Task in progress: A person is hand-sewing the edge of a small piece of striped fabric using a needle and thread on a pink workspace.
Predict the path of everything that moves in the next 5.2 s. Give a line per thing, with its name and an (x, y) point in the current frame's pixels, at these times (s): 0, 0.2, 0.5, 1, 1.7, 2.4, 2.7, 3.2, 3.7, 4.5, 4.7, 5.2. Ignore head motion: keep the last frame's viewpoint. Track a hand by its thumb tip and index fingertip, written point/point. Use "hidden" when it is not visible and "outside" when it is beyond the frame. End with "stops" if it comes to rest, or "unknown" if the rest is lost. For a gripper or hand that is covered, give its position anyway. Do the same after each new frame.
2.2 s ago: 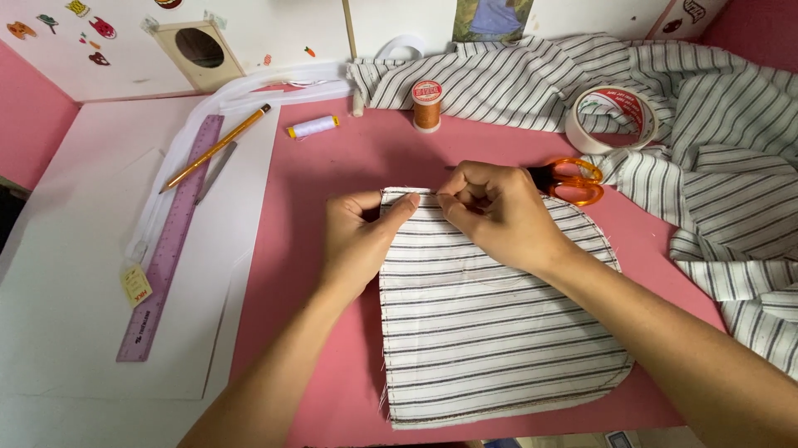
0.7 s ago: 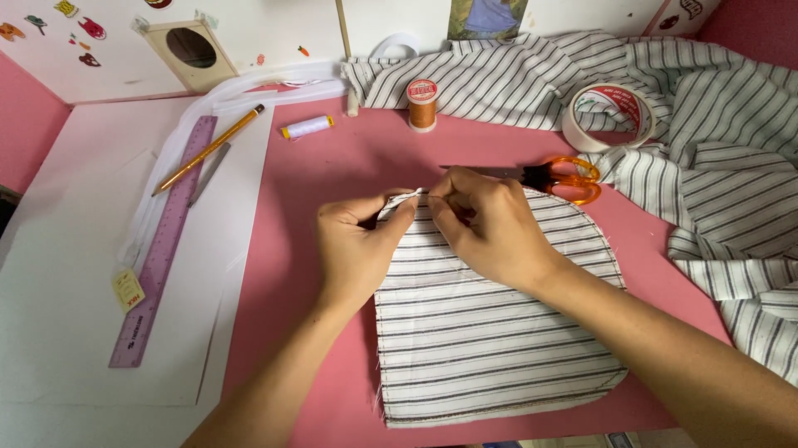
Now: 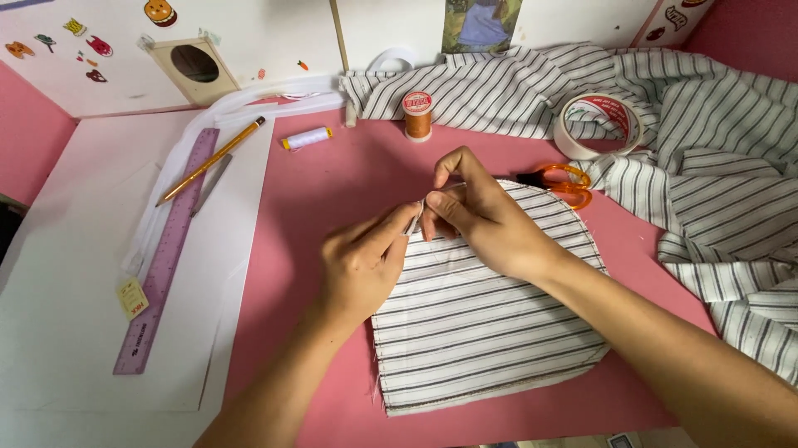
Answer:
small striped fabric piece: (486, 301) (482, 294) (487, 302) (514, 335) (477, 325) (477, 326) (477, 326) (475, 326) (477, 328) (472, 301) stops
sewing needle with thread: (420, 203) (414, 196) (424, 207) (547, 107) (722, 71) (415, 209) (414, 210) (413, 210) (414, 212) (415, 200) (415, 197) (424, 199)
left hand: (398, 214)/(420, 202) (397, 212)/(425, 207) (408, 215)/(432, 217) (435, 226)/(390, 253) (401, 214)/(341, 233) (405, 215)/(382, 243) (403, 215)/(383, 240) (403, 215)/(383, 240) (404, 220)/(375, 248) (384, 205)/(414, 204) (384, 202)/(410, 204) (395, 207)/(413, 215)
right hand: (432, 196)/(431, 190) (434, 193)/(424, 188) (424, 205)/(426, 211) (554, 104)/(558, 112) (725, 54)/(709, 71) (428, 213)/(428, 221) (424, 216)/(429, 225) (423, 214)/(425, 222) (427, 215)/(425, 219) (428, 211)/(416, 190) (438, 202)/(423, 186) (457, 190)/(434, 198)

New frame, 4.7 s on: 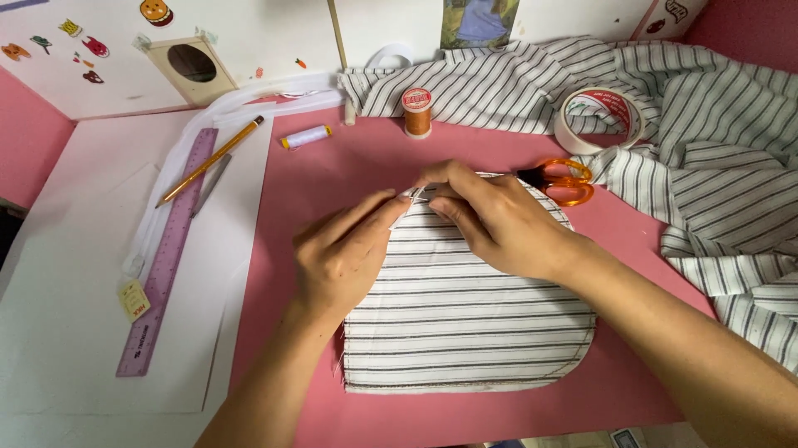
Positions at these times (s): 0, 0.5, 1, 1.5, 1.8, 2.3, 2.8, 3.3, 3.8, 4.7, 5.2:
small striped fabric piece: (471, 290) (473, 294) (477, 302) (480, 305) (481, 305) (483, 309) (511, 347) (503, 345) (479, 341) (480, 325) (456, 294)
sewing needle with thread: (414, 194) (423, 196) (425, 206) (426, 209) (426, 209) (421, 214) (441, 228) (436, 219) (432, 209) (491, 137) (633, 59)
left hand: (382, 199)/(408, 202) (394, 205)/(412, 212) (402, 210)/(419, 218) (407, 213)/(422, 220) (406, 211)/(423, 219) (396, 215)/(420, 223) (434, 232)/(443, 222) (427, 234)/(420, 252) (418, 216)/(397, 251) (400, 204)/(365, 238) (361, 192)/(328, 226)
right hand: (437, 199)/(422, 183) (456, 187)/(433, 194) (453, 198)/(437, 210) (451, 196)/(439, 208) (452, 197)/(439, 211) (446, 204)/(434, 217) (440, 198)/(431, 182) (433, 216)/(426, 192) (430, 216)/(419, 198) (489, 149)/(497, 156) (625, 65)/(620, 67)

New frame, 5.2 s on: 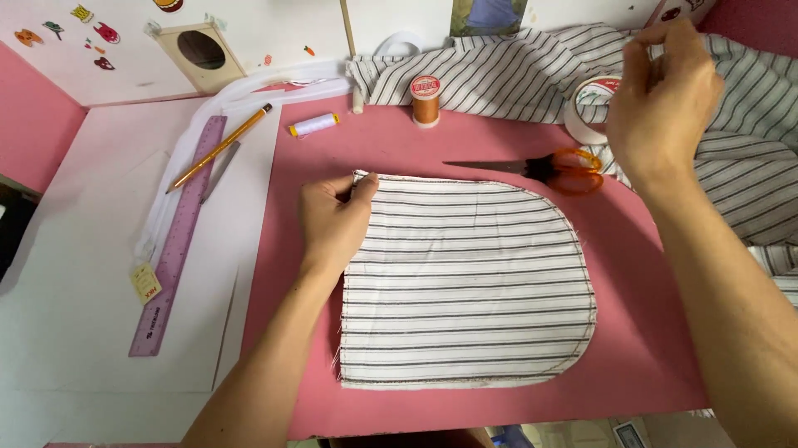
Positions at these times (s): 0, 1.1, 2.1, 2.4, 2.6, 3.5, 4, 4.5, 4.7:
small striped fabric piece: (464, 281) (498, 303) (500, 302) (499, 301) (500, 301) (502, 291) (514, 306) (512, 326) (504, 327)
sewing needle with thread: (651, 45) (433, 189) (433, 189) (433, 189) (434, 189) (435, 178) (430, 186) (451, 192) (480, 157)
left hand: (371, 178)/(339, 211) (408, 189)/(407, 222) (409, 187)/(406, 226) (410, 188)/(406, 227) (412, 188)/(408, 227) (421, 191)/(429, 184) (425, 193)/(429, 218) (438, 203)/(444, 210) (436, 200)/(432, 229)
right hand: (642, 52)/(636, 54) (446, 199)/(447, 203) (448, 201)/(449, 206) (447, 201)/(449, 206) (446, 202)/(448, 206) (450, 188)/(446, 171) (483, 124)/(482, 137) (453, 183)/(447, 195) (488, 147)/(476, 159)

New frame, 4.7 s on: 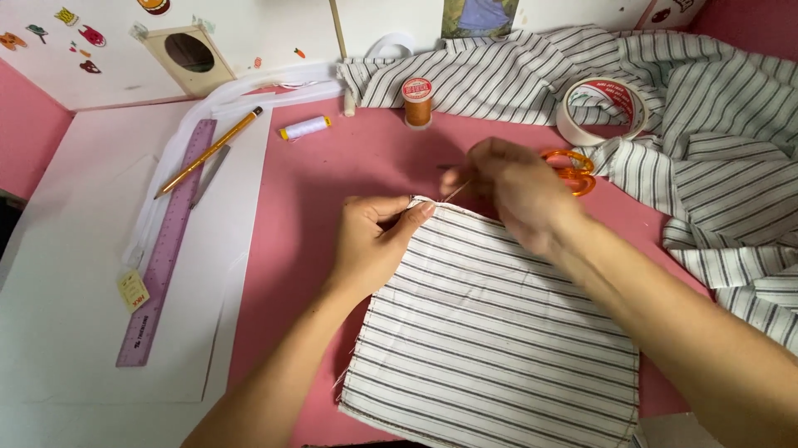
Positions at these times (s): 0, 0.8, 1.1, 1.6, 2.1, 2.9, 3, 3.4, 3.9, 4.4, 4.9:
small striped fabric piece: (496, 333) (465, 320) (464, 320) (475, 319) (473, 319) (473, 318) (473, 319) (499, 319) (495, 308) (485, 284) (499, 298)
sewing needle with thread: (471, 162) (704, 37) (621, 65) (420, 195) (420, 195) (419, 194) (419, 195) (426, 203) (433, 195) (410, 193) (428, 197)
left hand: (427, 206)/(423, 235) (400, 192)/(369, 225) (398, 191)/(360, 223) (406, 194)/(402, 206) (403, 194)/(398, 211) (401, 194)/(398, 209) (402, 196)/(398, 213) (413, 214)/(425, 209) (403, 206)/(426, 207) (389, 198)/(409, 202) (418, 208)/(421, 212)
right hand: (479, 152)/(467, 164) (714, 54)/(697, 52) (622, 81)/(602, 75) (433, 198)/(433, 201) (433, 201)/(434, 207) (433, 201)/(432, 205) (432, 201)/(433, 206) (444, 205)/(443, 211) (462, 194)/(438, 185) (488, 152)/(464, 157) (461, 200)/(440, 190)

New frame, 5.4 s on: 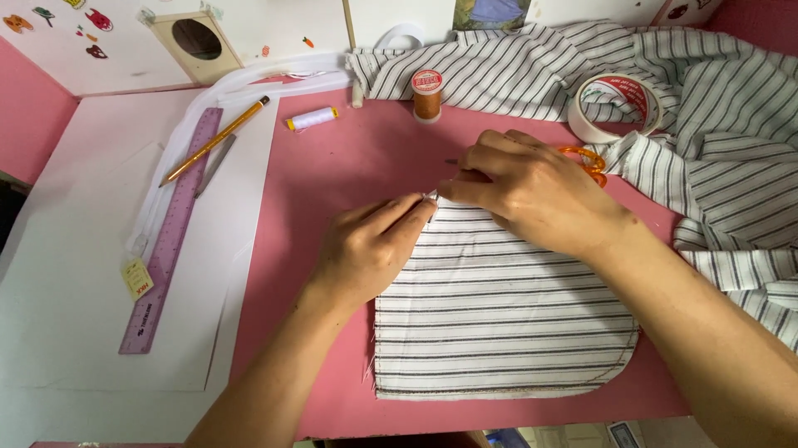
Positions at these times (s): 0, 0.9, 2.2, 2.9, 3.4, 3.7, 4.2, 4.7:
small striped fabric piece: (504, 296) (521, 324) (506, 325) (479, 285) (502, 302) stops
sewing needle with thread: (435, 193) (440, 187) (431, 195) (665, 33) (544, 92) (429, 188) stops
left hand: (420, 201)/(430, 207) (442, 202)/(436, 225) (425, 197)/(432, 195) (388, 174)/(367, 209) (407, 185)/(371, 216) (412, 194)/(416, 204) (411, 194)/(412, 214) (412, 194)/(417, 208)
right hand: (467, 191)/(447, 186) (447, 182)/(416, 169) (426, 200)/(431, 189) (659, 36)/(655, 35) (530, 114)/(530, 87) (438, 198)/(440, 197) (440, 200)/(439, 197) (444, 202)/(441, 200)

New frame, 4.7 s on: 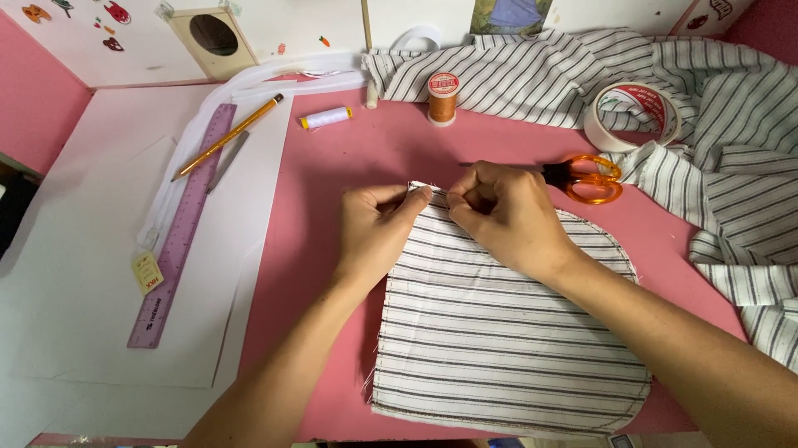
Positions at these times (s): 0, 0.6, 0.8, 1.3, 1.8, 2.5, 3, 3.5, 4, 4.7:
small striped fabric piece: (511, 314) (506, 315) (502, 303) (512, 313) (521, 327) (522, 329) (521, 327) (525, 338) (502, 343) (485, 318)
sewing needle with thread: (443, 192) (438, 196) (444, 183) (441, 182) (450, 190) (456, 201) (479, 162) (654, 70) (765, 42) (449, 194)
left hand: (424, 196)/(429, 211) (428, 208)/(444, 198) (424, 191)/(435, 184) (436, 198)/(453, 188) (437, 206)/(451, 201) (437, 210)/(454, 201) (439, 211)/(452, 201) (447, 212)/(397, 232) (440, 214)/(387, 232) (418, 188)/(413, 214)
right hand: (457, 205)/(454, 203) (451, 193)/(447, 196) (456, 193)/(451, 171) (476, 169)/(481, 157) (456, 186)/(450, 197) (461, 204)/(457, 201) (474, 165)/(466, 170) (635, 70)/(637, 70) (744, 65)/(746, 50) (459, 200)/(452, 197)

